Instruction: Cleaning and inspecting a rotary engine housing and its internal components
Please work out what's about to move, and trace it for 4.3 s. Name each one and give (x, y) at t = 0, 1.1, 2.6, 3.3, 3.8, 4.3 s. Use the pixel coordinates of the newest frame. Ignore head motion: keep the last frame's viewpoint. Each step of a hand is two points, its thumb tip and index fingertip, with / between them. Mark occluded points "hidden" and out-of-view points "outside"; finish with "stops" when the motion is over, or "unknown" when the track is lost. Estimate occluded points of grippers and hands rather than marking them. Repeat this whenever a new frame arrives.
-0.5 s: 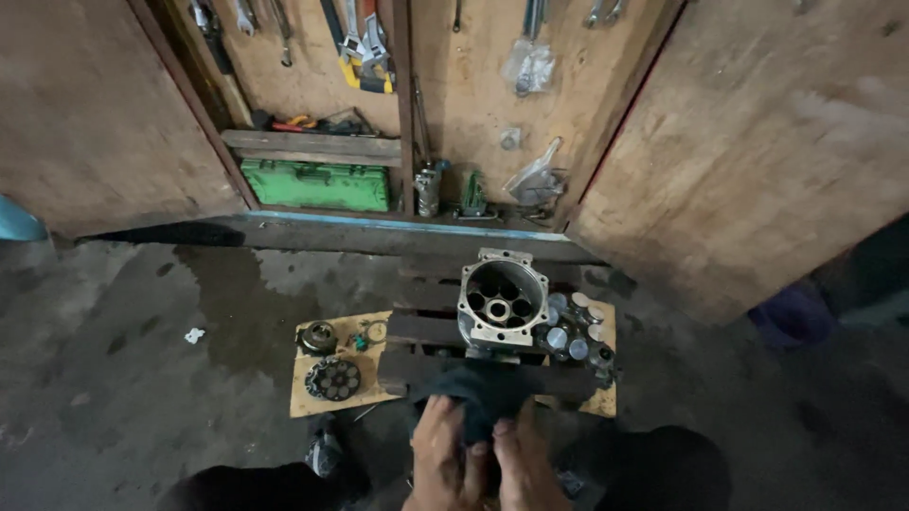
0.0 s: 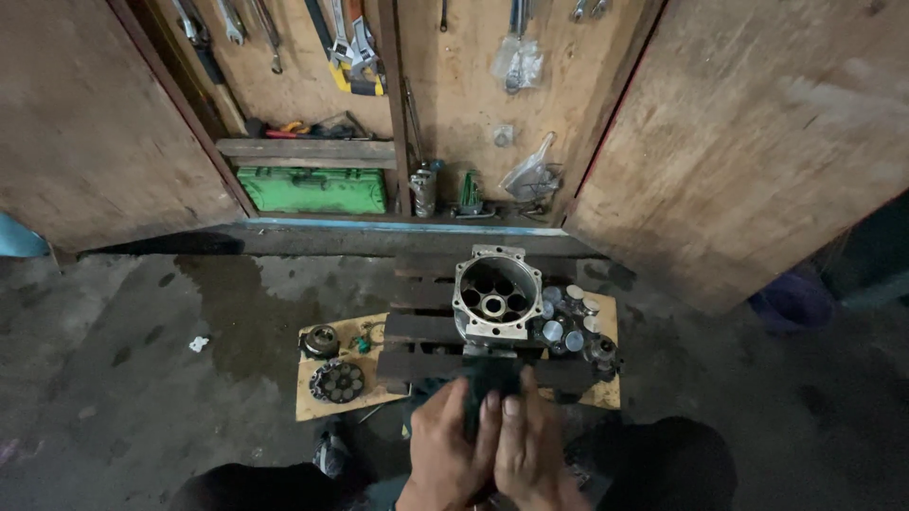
dark teal cleaning rag: (486, 386) (476, 422) (474, 403) (429, 405) (409, 379) (422, 362)
small metal gear shaft: hidden (540, 379) (498, 407) (432, 409) (547, 285) (505, 285)
left hand: (494, 401)/(487, 391) (437, 350)/(444, 350) (489, 386)/(481, 401) (381, 394)/(404, 386) (356, 338)/(360, 322) (421, 288)/(390, 292)
right hand: (510, 401)/(500, 386) (556, 370)/(537, 356) (507, 426)/(512, 409) (432, 439)/(441, 385) (541, 305)/(547, 267) (508, 303)/(507, 282)

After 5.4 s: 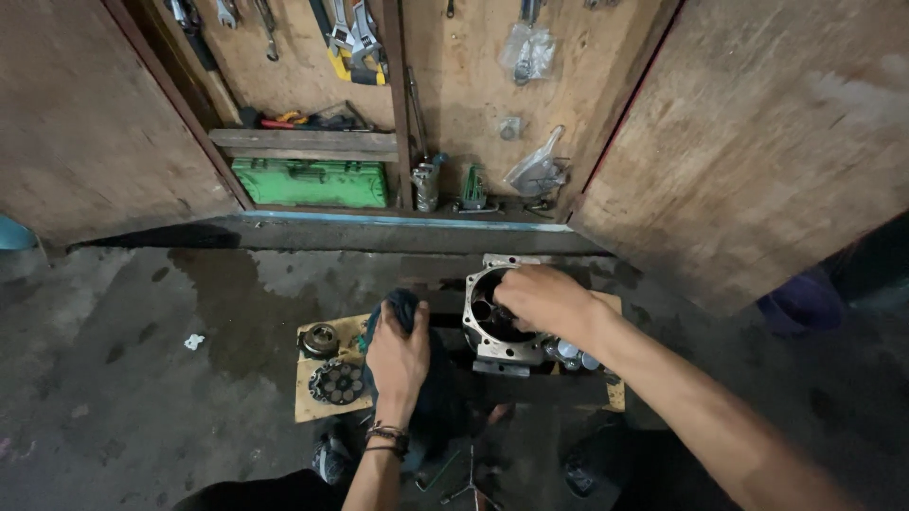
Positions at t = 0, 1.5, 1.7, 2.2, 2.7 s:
left hand: (422, 306)/(396, 309) (457, 332)/(416, 308) (459, 329)/(419, 311) (458, 325)/(415, 303) (449, 324)/(414, 315)
right hand: (512, 326)/(518, 305) (507, 330)/(500, 297) (508, 325)/(498, 298) (518, 318)/(501, 284) (520, 320)/(503, 305)

